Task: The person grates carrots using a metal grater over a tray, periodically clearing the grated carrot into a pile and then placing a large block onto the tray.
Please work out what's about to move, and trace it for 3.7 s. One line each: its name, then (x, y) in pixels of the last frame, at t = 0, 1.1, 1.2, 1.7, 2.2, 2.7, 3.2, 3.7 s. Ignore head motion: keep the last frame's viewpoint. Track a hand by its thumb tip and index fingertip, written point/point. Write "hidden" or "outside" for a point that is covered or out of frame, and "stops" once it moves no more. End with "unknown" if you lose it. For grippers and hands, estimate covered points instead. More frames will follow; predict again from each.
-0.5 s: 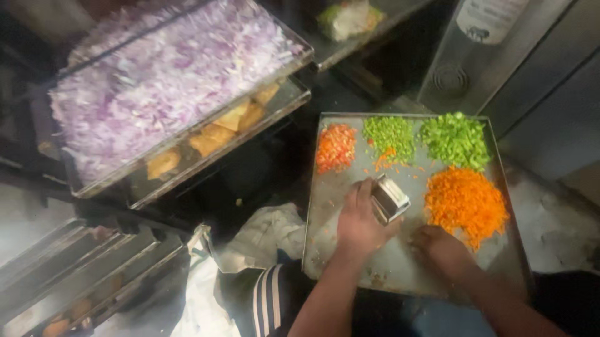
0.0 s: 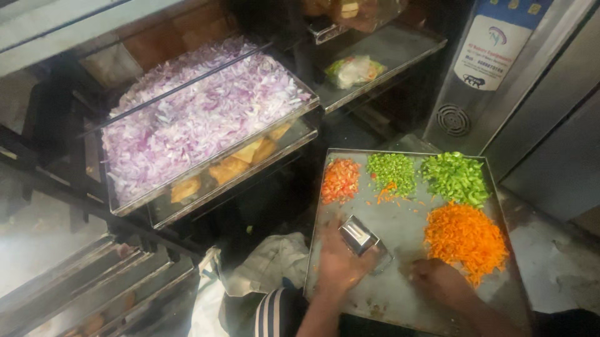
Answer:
metal box grater: (359, 238) (252, 123) (253, 119) (231, 121) stops
wooden cutting block: (366, 13) (366, 13) (366, 13) (366, 13) (367, 15) (416, 100) (397, 248) (394, 259)
long knife with wooden handle: (349, 8) (349, 8) (349, 8) (349, 8) (349, 8) (396, 74) (378, 231) (373, 222)
left hand: (375, 251)/(333, 214) (245, 162)/(227, 164) (253, 159)/(232, 161) (360, 228)/(344, 214) (355, 216)/(343, 211) (320, 210)/(347, 201) (394, 284)/(396, 284) (397, 302)/(392, 300)
right hand: (414, 278)/(414, 274) (421, 269)/(418, 256) (420, 270)/(417, 257) (395, 132)/(402, 107) (363, 27)/(371, 22) (434, 141)/(481, 108) (440, 294)/(448, 251) (444, 309)/(437, 256)

